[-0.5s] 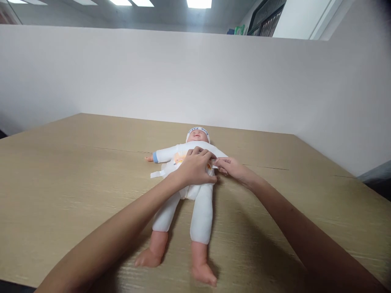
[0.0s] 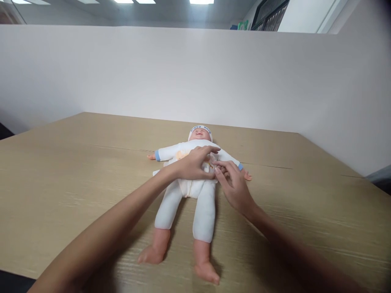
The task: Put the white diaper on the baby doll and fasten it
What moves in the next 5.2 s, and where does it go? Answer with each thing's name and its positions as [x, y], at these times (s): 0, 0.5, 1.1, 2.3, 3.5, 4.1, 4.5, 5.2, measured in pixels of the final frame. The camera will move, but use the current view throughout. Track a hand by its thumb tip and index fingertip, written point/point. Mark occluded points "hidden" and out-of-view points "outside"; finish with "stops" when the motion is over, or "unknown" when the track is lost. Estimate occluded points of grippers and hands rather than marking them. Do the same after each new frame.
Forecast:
left hand: [215, 175]/[222, 152] [168, 167]/[168, 163] [169, 158]/[159, 167] [183, 152]/[181, 155] [189, 191]/[182, 197] [187, 189]/[175, 180] [187, 190]/[180, 182] [187, 193]/[178, 183]
right hand: [215, 169]/[212, 164] [216, 180]/[208, 162] [173, 168]/[174, 171] [194, 154]/[193, 150] [198, 205]/[196, 198] [204, 196]/[213, 187] [203, 198]/[207, 195] [201, 197]/[203, 198]

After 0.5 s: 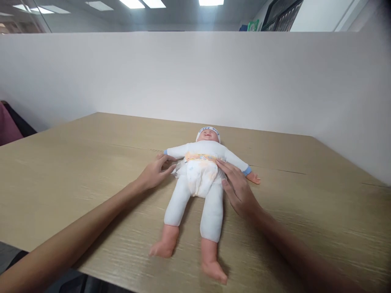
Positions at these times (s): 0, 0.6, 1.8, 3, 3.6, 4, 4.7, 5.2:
left hand: [177, 167]/[177, 163] [178, 158]/[168, 166] [192, 152]/[190, 155] [198, 190]/[191, 196] [195, 188]/[184, 179] [196, 190]/[188, 181] [195, 192]/[186, 182] [193, 194]/[186, 183]
right hand: [224, 181]/[217, 163] [182, 167]/[183, 171] [203, 154]/[202, 151] [206, 205]/[204, 198] [212, 196]/[221, 188] [211, 198]/[215, 196] [209, 197]/[211, 199] [210, 196]/[213, 199]

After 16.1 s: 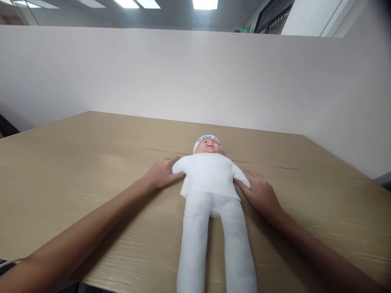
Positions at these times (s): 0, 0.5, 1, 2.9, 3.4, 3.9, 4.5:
baby doll in white outfit: [211, 189] [207, 169] [208, 164] [213, 175] stops
left hand: [187, 172]/[182, 167] [180, 158]/[178, 149] [175, 158]/[173, 147] unknown
right hand: [236, 178]/[234, 171] [238, 170]/[238, 164] unknown

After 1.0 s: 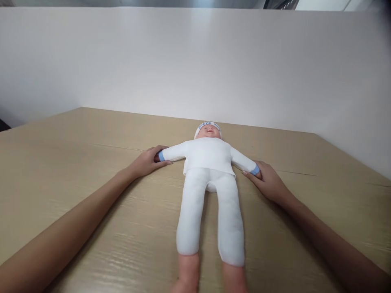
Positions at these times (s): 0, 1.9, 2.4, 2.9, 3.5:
baby doll in white outfit: [209, 170] [216, 191] stops

